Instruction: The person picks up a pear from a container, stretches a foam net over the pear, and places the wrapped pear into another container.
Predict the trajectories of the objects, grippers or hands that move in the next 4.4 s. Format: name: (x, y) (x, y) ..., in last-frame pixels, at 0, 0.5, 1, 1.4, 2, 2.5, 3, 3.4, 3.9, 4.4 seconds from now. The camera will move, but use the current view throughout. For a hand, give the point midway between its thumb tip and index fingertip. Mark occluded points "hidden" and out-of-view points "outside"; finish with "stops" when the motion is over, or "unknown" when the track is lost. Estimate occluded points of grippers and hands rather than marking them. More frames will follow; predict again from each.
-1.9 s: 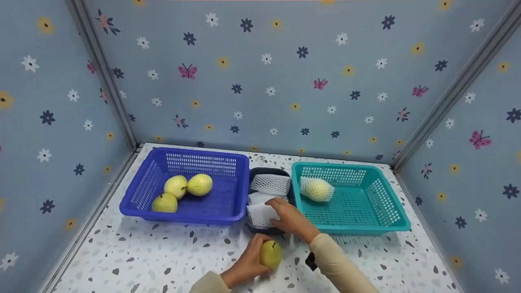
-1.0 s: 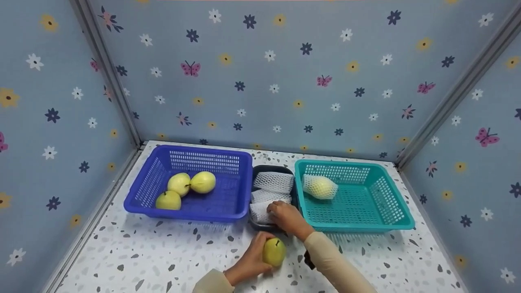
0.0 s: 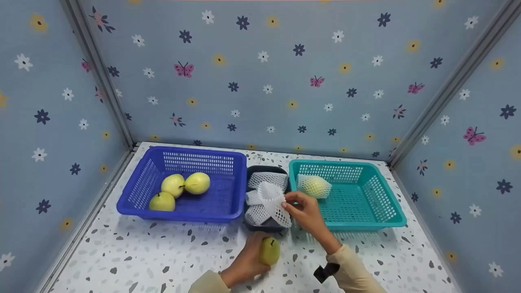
white foam net: (274, 203) (273, 212) (270, 215) (269, 217) (272, 229) (269, 230) (272, 232) (275, 233) (274, 240) (270, 246)
left hand: (263, 248) (257, 221) (255, 210) (253, 207) unknown
right hand: (277, 197) (277, 207) (275, 213) (275, 217) (267, 219) (273, 216) (272, 218) (280, 216) (279, 223) (275, 230)

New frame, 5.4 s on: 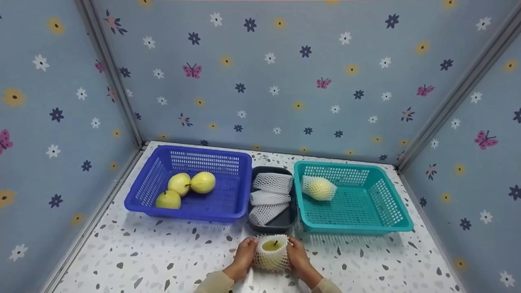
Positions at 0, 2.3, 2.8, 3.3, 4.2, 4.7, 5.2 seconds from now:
yellow-green pear: (273, 252) (270, 243) (272, 243) (275, 239) (321, 194) (321, 197) (316, 203)
white foam net: (272, 254) (270, 245) (272, 245) (275, 241) (319, 193) (320, 197) (314, 203)
right hand: (277, 236) (274, 230) (266, 237) (269, 233) (312, 190) (315, 194) (309, 201)

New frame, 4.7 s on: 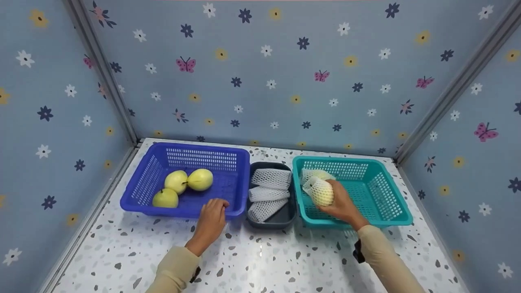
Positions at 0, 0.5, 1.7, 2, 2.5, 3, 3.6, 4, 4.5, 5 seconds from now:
yellow-green pear: (321, 192) (315, 199) (316, 204) stops
white foam net: (319, 192) (313, 199) (315, 203) stops
left hand: (222, 202) (221, 204) (221, 204) (221, 205) (221, 204) (222, 204) (192, 187) (163, 184) (162, 195) (163, 194)
right hand: (315, 189) (308, 196) (311, 193) (307, 199) (300, 216) stops

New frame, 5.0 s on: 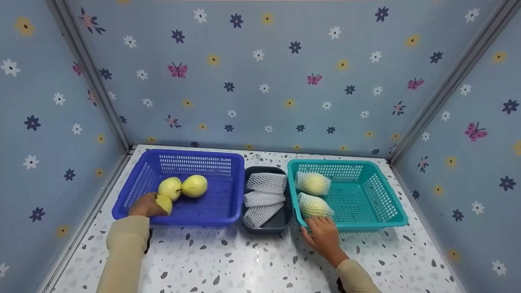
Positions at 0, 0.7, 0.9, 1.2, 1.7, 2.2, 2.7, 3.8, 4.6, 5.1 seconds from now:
yellow-green pear: (163, 204) (177, 192) (190, 196) (210, 202) (246, 221) (260, 231) (263, 232) (266, 245) (265, 251) (266, 252)
left hand: (157, 202) (174, 189) (186, 191) (208, 197) (245, 215) (259, 225) (262, 225) (265, 239) (262, 246) (262, 247)
right hand: (299, 220) (299, 220) (299, 220) (299, 220) (299, 220) (296, 219) (267, 228) (261, 240) (260, 247) (267, 239)

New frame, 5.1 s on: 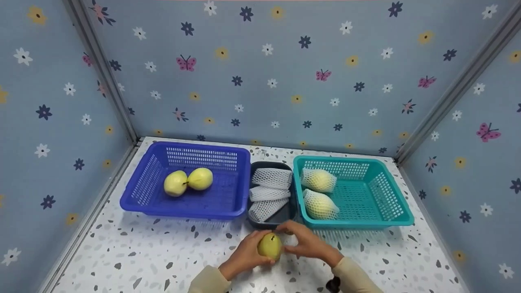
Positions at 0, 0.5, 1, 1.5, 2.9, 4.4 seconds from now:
white foam net: (269, 194) (269, 194) (260, 194) (258, 193) (271, 185) (278, 209)
right hand: (271, 233) (266, 200) (259, 195) (262, 191) (272, 178) (285, 202)

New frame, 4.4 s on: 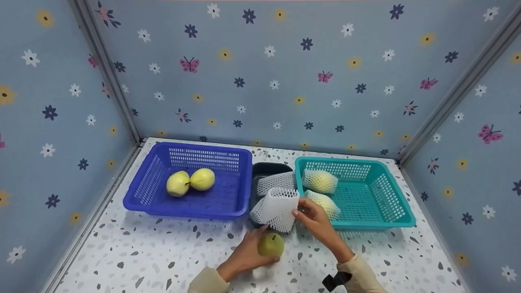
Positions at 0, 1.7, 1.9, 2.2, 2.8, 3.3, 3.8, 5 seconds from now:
white foam net: (279, 209) (274, 218) (277, 223) (267, 226) (277, 230) (271, 243) stops
left hand: (266, 235) (259, 208) (261, 210) (262, 216) (257, 214) (255, 225) (254, 228) (252, 233)
right hand: (286, 203) (275, 213) (272, 215) (272, 215) (280, 216) (276, 226) (275, 227) (278, 231)

